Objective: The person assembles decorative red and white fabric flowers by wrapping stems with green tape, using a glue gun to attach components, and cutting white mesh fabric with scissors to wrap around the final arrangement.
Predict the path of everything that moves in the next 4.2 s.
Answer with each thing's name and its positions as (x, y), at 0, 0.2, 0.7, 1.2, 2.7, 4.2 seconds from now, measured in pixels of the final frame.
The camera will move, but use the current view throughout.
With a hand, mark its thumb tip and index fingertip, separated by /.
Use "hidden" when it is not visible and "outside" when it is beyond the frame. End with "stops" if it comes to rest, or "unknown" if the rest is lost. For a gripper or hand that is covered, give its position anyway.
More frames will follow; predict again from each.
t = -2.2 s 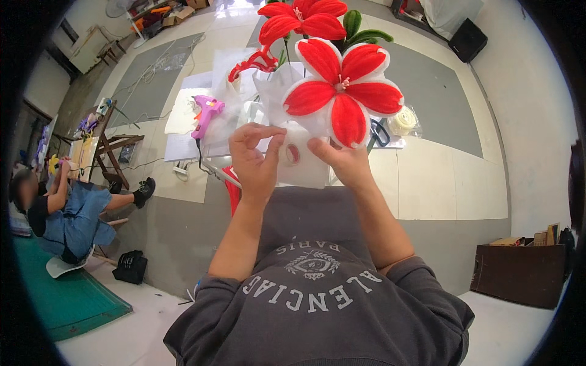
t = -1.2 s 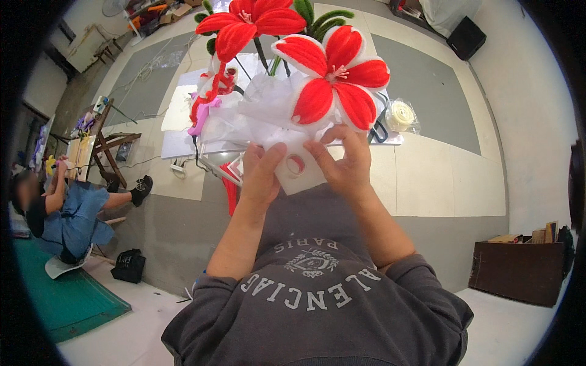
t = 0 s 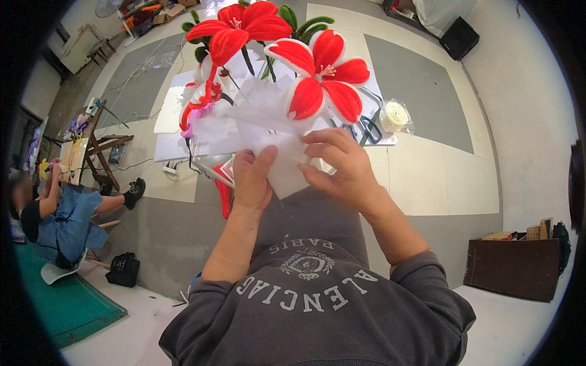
red and white flower bouquet on foam base: (273, 97) (278, 100) (284, 105) (283, 107) (284, 113) (269, 118)
small clear tape roll: (311, 163) (318, 158) (325, 161) (327, 154) hidden (331, 155)
left hand: (272, 146)/(274, 134) (274, 152)/(276, 138) (275, 159)/(283, 149) (275, 158)/(284, 149) (265, 167)/(270, 146) (265, 156)/(270, 142)
right hand: (305, 171)/(309, 154) (316, 166)/(319, 152) (322, 171)/(333, 159) (315, 163)/(329, 152) (315, 163)/(326, 146) (310, 160)/(329, 159)

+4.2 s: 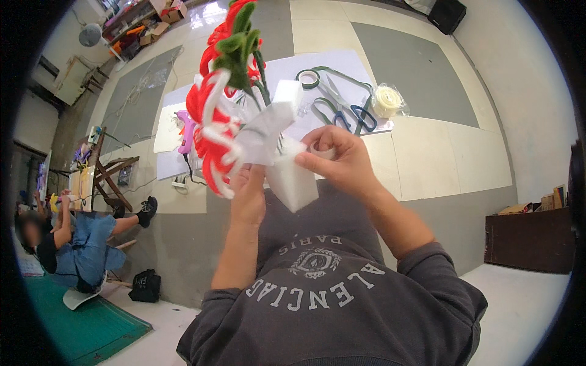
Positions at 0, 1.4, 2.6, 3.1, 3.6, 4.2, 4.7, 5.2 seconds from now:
red and white flower bouquet on foam base: (256, 124) (233, 107) (237, 92) (248, 93) (243, 86) (238, 84) (249, 89) (242, 91)
small clear tape roll: (321, 151) (273, 147) (284, 141) (293, 136) (284, 128) (274, 123) (290, 131) (274, 133)
blue-handled scissors: (345, 106) (340, 108) (384, 150) (322, 198) (312, 182) (322, 171) (305, 112) (315, 141)
left hand: (258, 161)/(263, 146) (258, 145)/(238, 131) (263, 131)/(251, 127) (275, 127)/(258, 120) (269, 120)/(248, 112) (259, 118)/(239, 110) (273, 128)/(251, 114) (263, 127)/(222, 118)
right hand: (301, 159)/(321, 155) (344, 126)/(356, 116) (407, 188)/(367, 163) (322, 222)/(302, 207) (312, 200)/(294, 191) (311, 196)/(301, 172) (299, 141)/(312, 107) (297, 174)/(303, 146)

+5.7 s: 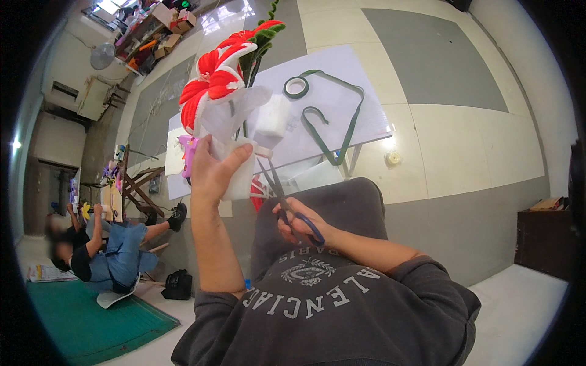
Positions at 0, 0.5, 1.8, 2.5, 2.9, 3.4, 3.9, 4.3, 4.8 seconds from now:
red and white flower bouquet on foam base: (231, 112) (226, 107) (219, 105) (199, 107) (196, 118) (203, 113) (225, 103) (228, 117) (224, 134)
small clear tape roll: (263, 152) hidden (259, 135) hidden hidden hidden hidden hidden hidden
blue-handled scissors: (283, 201) (277, 195) (261, 176) (334, 101) (324, 114) (322, 134) stops
left hand: (247, 148)/(216, 137) (246, 144)/(218, 135) (242, 129)/(223, 133) (227, 135)/(217, 133) (232, 143)/(208, 132) (228, 149)/(199, 142) (214, 155)/(219, 142) (230, 154)/(232, 139) (240, 168)/(230, 143)
right hand: (295, 221)/(277, 211) (284, 212)/(268, 201) (256, 188)/(257, 183) (339, 122)/(351, 102) (338, 127)/(346, 117) (236, 150)/(235, 134) (258, 141)/(252, 132) (266, 158)/(262, 132) (269, 161)/(261, 131)

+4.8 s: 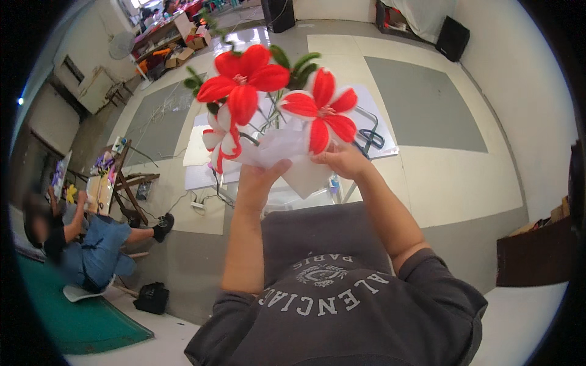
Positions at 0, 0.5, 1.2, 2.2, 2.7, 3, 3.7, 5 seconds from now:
red and white flower bouquet on foam base: (275, 128) (276, 117) (296, 113) (290, 119) (284, 117) (284, 117) (287, 113) (303, 110)
left hand: (285, 158)/(275, 139) (280, 134)/(275, 126) (290, 124)/(282, 123) (311, 155)/(283, 136) (302, 155)/(278, 134) (302, 155)/(276, 135) (303, 158)/(283, 140) (314, 150)/(293, 130)
right hand: (314, 155)/(303, 134) (307, 144)/(299, 130) (318, 122)/(314, 116) (319, 115)/(315, 111) (323, 143)/(323, 121) (341, 162)/(334, 155) (291, 172)/(279, 156) (340, 142)/(337, 122)

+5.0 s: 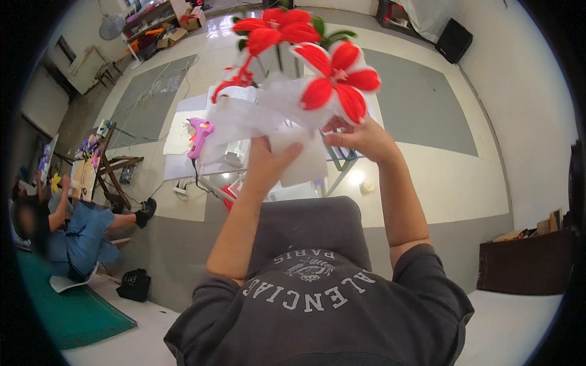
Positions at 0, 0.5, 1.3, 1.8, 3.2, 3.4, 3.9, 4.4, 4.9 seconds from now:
red and white flower bouquet on foam base: (291, 101) (349, 136) (373, 104) (357, 114) (348, 96) stops
white mesh roll on cardboard tube: hidden (224, 105) (224, 105) (224, 105) (227, 104) (236, 96) (272, 92) stops
white mesh sheet: hidden hidden hidden hidden (230, 104) (229, 101) (223, 95) stops
stack of white mesh sheets: hidden (229, 99) (229, 99) (229, 99) (230, 90) (225, 87) (219, 83) (221, 80) (224, 98)
left hand: (299, 145)/(279, 122) (335, 186)/(316, 154) (221, 158)/(216, 145) (204, 93)/(199, 93) (213, 88)/(214, 92) (205, 87)/(207, 90) (197, 85)/(198, 88) (202, 81)/(201, 81) (203, 79)/(207, 80)
right hand: (327, 139)/(326, 117) (354, 182)/(353, 150) (381, 128)/(374, 117) (369, 129)/(365, 126) (232, 111)/(229, 98) (241, 102)/(244, 93) (275, 88)/(283, 83) (285, 90)/(291, 85) (214, 76)/(214, 65)

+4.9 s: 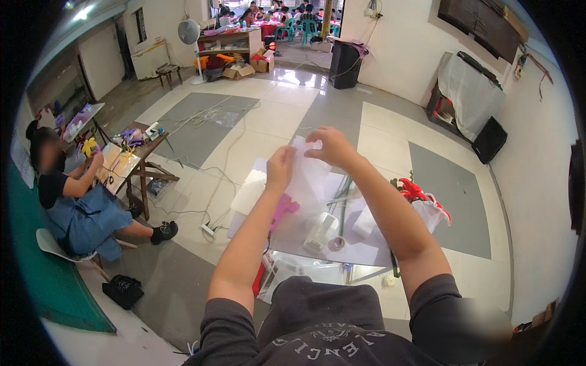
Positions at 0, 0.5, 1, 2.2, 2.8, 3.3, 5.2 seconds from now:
white mesh sheet: (309, 172) (310, 174) (312, 173) (387, 186) (388, 238) (397, 252) (382, 258)
stack of white mesh sheets: (310, 178) (312, 185) hidden (325, 188) stops
left hand: (293, 149)/(294, 150) (301, 157)/(295, 150) (297, 161)/(300, 159) (330, 193)/(327, 184) (358, 233)/(360, 230) (333, 236)/(325, 238) (377, 244)/(377, 243)
right hand: (308, 153)/(310, 141) (308, 148)/(309, 145) (312, 136)/(312, 134) (437, 146)/(436, 141) (407, 250)/(413, 246) (454, 225)/(453, 220) (411, 262)/(401, 247)

